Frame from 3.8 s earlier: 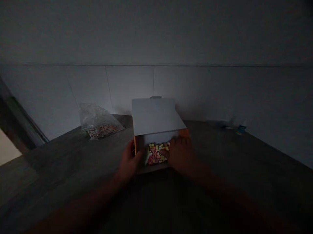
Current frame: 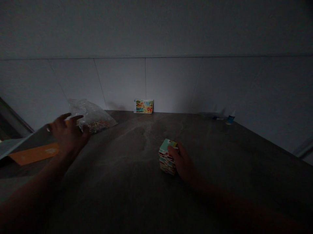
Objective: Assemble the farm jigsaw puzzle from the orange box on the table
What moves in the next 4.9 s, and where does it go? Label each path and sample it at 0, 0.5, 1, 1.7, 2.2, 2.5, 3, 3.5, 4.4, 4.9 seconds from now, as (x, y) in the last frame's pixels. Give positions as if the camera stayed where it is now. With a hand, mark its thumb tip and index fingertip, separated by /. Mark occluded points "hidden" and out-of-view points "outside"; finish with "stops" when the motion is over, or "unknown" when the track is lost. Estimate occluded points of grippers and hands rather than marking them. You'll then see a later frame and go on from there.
bunch of jigsaw puzzle pieces: (168, 157) (161, 156) (154, 156) (154, 152) (154, 153) (153, 152) (155, 155) (153, 152) (149, 148) (150, 151)
left hand: (91, 126)/(86, 119) (165, 172)/(162, 143) (155, 159)/(156, 144) (158, 165)/(153, 137) (156, 159)/(152, 137) (153, 155)/(150, 137) (146, 150)/(148, 137) (149, 147)/(148, 141) (153, 159)/(156, 152) (145, 153)/(148, 147)
right hand: (169, 146)/(167, 148) (167, 151)/(161, 147) (157, 175)/(158, 148) (164, 166)/(159, 151) (162, 171)/(158, 152) (163, 167)/(159, 154) (172, 160)/(163, 148) (165, 165)/(157, 155) (168, 158)/(158, 149) (170, 160)/(159, 146)

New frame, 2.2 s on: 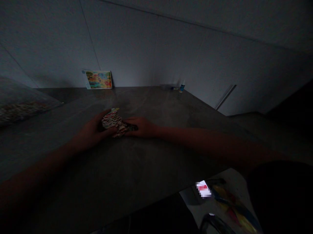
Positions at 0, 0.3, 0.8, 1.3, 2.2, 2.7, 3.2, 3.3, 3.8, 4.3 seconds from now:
left hand: (118, 128)/(112, 110) (114, 125)/(110, 111) (107, 123)/(108, 112) (109, 120)/(108, 115) (115, 129)/(118, 123) (107, 127)/(110, 121) (98, 122)/(92, 114) (98, 123)/(96, 115) (89, 124)/(96, 116) (91, 121)/(92, 118)
right hand: (125, 136)/(120, 123) (126, 133)/(121, 124) (134, 125)/(125, 118) (127, 131)/(119, 125) (131, 126)/(121, 121) (133, 127)/(122, 118) (136, 123)/(126, 118) (134, 125)/(125, 117) (133, 121)/(126, 114) (134, 119)/(126, 115)

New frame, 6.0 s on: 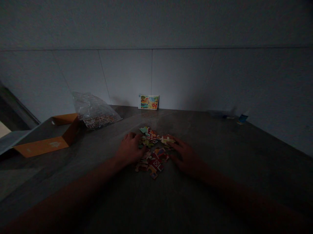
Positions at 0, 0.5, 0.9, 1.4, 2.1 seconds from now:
left hand: (145, 147)/(143, 136) (145, 149)/(147, 138) (142, 152)/(154, 140) (153, 160)/(162, 149) (154, 155)/(153, 140)
right hand: (171, 155)/(166, 142) (175, 154)/(166, 146) (173, 156)/(164, 144) (169, 160)/(165, 153) (168, 162)/(163, 153)

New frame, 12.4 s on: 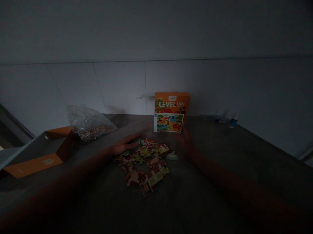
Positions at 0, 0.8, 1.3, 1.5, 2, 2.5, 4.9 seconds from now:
bunch of jigsaw puzzle pieces: (147, 164) (169, 180) (173, 180) (170, 179) (169, 175) (168, 171) (171, 180)
left hand: (139, 142)/(142, 135) (168, 154)/(170, 146) (163, 174)/(168, 160) (155, 170)/(167, 162) (156, 168)/(167, 162) (159, 170)/(167, 167) (155, 147)/(149, 137)
right hand: (171, 136)/(169, 129) (180, 166)/(174, 156) (186, 170)/(178, 155) (182, 181)/(172, 164) (176, 209)/(163, 193) (166, 212)/(161, 187) unknown

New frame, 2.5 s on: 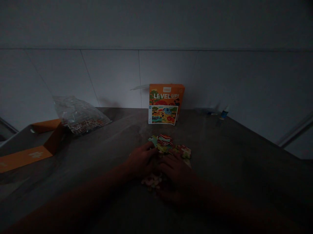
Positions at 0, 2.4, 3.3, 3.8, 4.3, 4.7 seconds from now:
bunch of jigsaw puzzle pieces: (162, 159) (164, 167) stops
puzzle reference picture card: (163, 115) hidden (154, 112) (166, 116) stops
left hand: (154, 159)/(162, 156) (150, 138)/(144, 128) (135, 125)/(127, 117) (136, 133)/(136, 131) (138, 136)/(138, 132) (144, 142)/(147, 137)

